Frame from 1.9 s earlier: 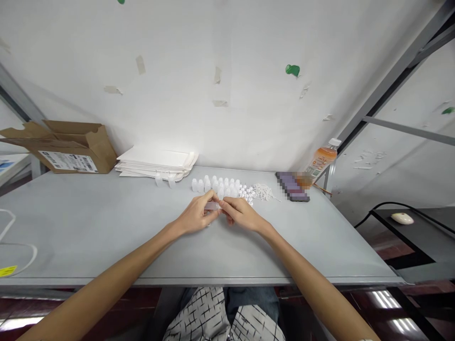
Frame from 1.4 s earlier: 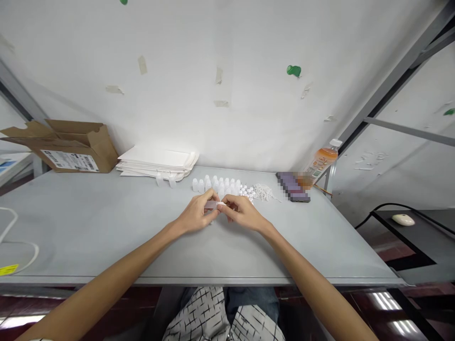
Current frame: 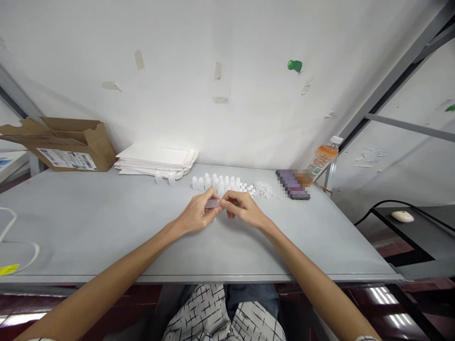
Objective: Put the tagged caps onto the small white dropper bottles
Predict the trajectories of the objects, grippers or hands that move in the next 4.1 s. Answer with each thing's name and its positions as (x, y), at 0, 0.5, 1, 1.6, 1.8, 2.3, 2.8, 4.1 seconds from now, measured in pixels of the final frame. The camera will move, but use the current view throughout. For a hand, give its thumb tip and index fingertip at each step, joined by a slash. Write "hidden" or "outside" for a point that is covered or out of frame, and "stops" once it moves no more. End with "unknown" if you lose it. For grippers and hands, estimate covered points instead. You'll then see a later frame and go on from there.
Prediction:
left hand: (221, 207)/(217, 206) (221, 209)/(218, 208) (217, 208)/(217, 206) (220, 208)/(220, 198) (221, 209)/(221, 199) (220, 208)/(222, 199) (218, 205)/(217, 210) (222, 205)/(219, 210)
right hand: (219, 202)/(223, 210) (220, 200)/(229, 216) (218, 201)/(225, 213) (221, 201)/(223, 207) (220, 202)/(223, 208) (220, 202)/(224, 210) (221, 201)/(225, 212) (222, 196)/(233, 209)

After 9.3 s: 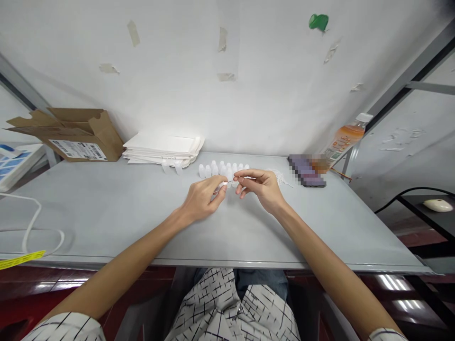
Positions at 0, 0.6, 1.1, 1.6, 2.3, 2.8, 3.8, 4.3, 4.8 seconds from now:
small white dropper bottle: (219, 189) (218, 188) (218, 189) (218, 190) (218, 190) (222, 192) (221, 189) (216, 176) (158, 174)
white tagged cap: (225, 184) (224, 183) (225, 184) (225, 186) (224, 186) (228, 189) (226, 187) (220, 174) (162, 172)
left hand: (223, 186)/(227, 185) (223, 186)/(226, 185) (224, 187)/(227, 187) (224, 188)/(226, 190) (224, 188)/(226, 191) (225, 191)/(225, 199) (224, 188)/(224, 200) (218, 177)/(223, 178) (170, 173)/(166, 172)
right hand: (237, 179)/(236, 177) (241, 174)/(237, 178) (237, 175)/(236, 181) (233, 179)/(233, 187) (231, 180)/(232, 187) (229, 184)/(229, 192) (231, 181)/(229, 195) (249, 164)/(241, 177) (253, 161)/(246, 175)

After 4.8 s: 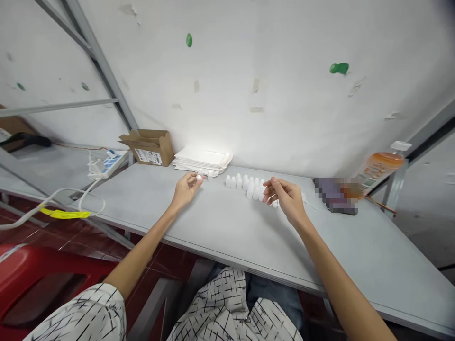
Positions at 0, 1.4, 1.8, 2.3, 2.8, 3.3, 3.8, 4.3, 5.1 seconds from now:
small white dropper bottle: hidden hidden (249, 190) (250, 194) (250, 195) (255, 198) stops
white tagged cap: hidden hidden hidden hidden (297, 184) (290, 179) (264, 194) (262, 197) (260, 196)
left hand: (206, 179)/(202, 177) (228, 184)/(223, 177) (257, 193)/(252, 184) (252, 197)/(250, 194) (254, 196)/(244, 199) (258, 203)/(255, 204) (258, 203)/(256, 203) stops
right hand: (272, 176)/(266, 188) (281, 174)/(274, 184) (306, 172)/(301, 182) (298, 184)/(297, 189) (295, 182)/(296, 185) (289, 179)/(291, 183) (259, 193)/(263, 195) (260, 194)/(264, 196) (259, 196)/(258, 196)

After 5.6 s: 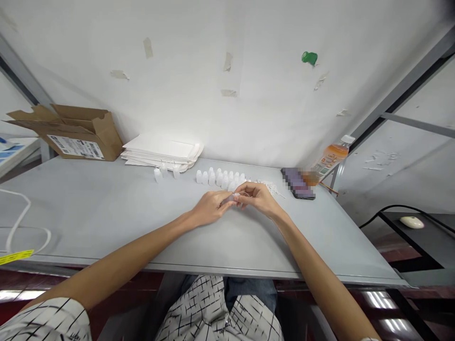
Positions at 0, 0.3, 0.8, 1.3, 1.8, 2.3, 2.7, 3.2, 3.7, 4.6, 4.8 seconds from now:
small white dropper bottle: (230, 198) (229, 193) (229, 196) (228, 198) (228, 194) (224, 192) (225, 195) (220, 199) (219, 201) (223, 194) (223, 194)
white tagged cap: (236, 195) (236, 189) (234, 194) (233, 198) (232, 194) (231, 193) (231, 196) (226, 199) (223, 202) (229, 194) (229, 195)
left hand: (234, 201)/(236, 204) (235, 191)/(232, 203) (233, 191)/(230, 201) (230, 193)/(225, 203) (225, 190)/(225, 197) (226, 186)/(224, 193) (222, 188)/(223, 195) (218, 191)/(219, 200) (216, 195)/(216, 205) (229, 181)/(216, 195) (226, 181)/(216, 199)
right hand: (234, 198)/(235, 197) (237, 188)/(233, 192) (233, 197)/(233, 199) (231, 203)/(233, 204) (231, 194)/(236, 196) (230, 196)/(233, 192) (226, 200)/(232, 196) (226, 203)/(231, 200) (224, 205)/(229, 203) (228, 196)/(227, 191) (227, 196)/(227, 194)

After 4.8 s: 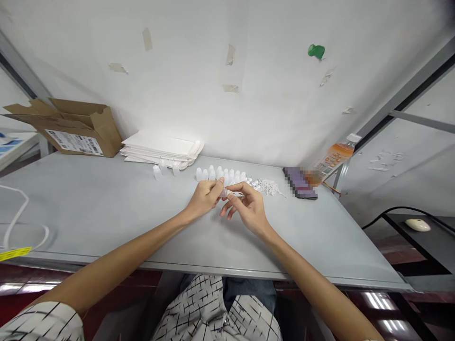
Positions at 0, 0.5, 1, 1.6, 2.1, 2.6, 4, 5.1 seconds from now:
small white dropper bottle: (223, 192) (225, 195) (225, 185) (223, 193) (223, 196) (226, 198) (233, 188) (232, 192)
left hand: (227, 179)/(216, 198) (225, 185)/(219, 204) (228, 180)/(220, 194) (224, 188)/(219, 198) (222, 190)/(218, 203) (225, 193)/(225, 202) (231, 194)/(236, 184) (230, 196)/(236, 190)
right hand: (227, 194)/(227, 192) (230, 196)/(230, 195) (232, 190)/(232, 186) (226, 199)/(229, 196) (228, 198)/(231, 197) (231, 195)/(233, 196) (258, 192)/(260, 196) (260, 200)/(261, 202)

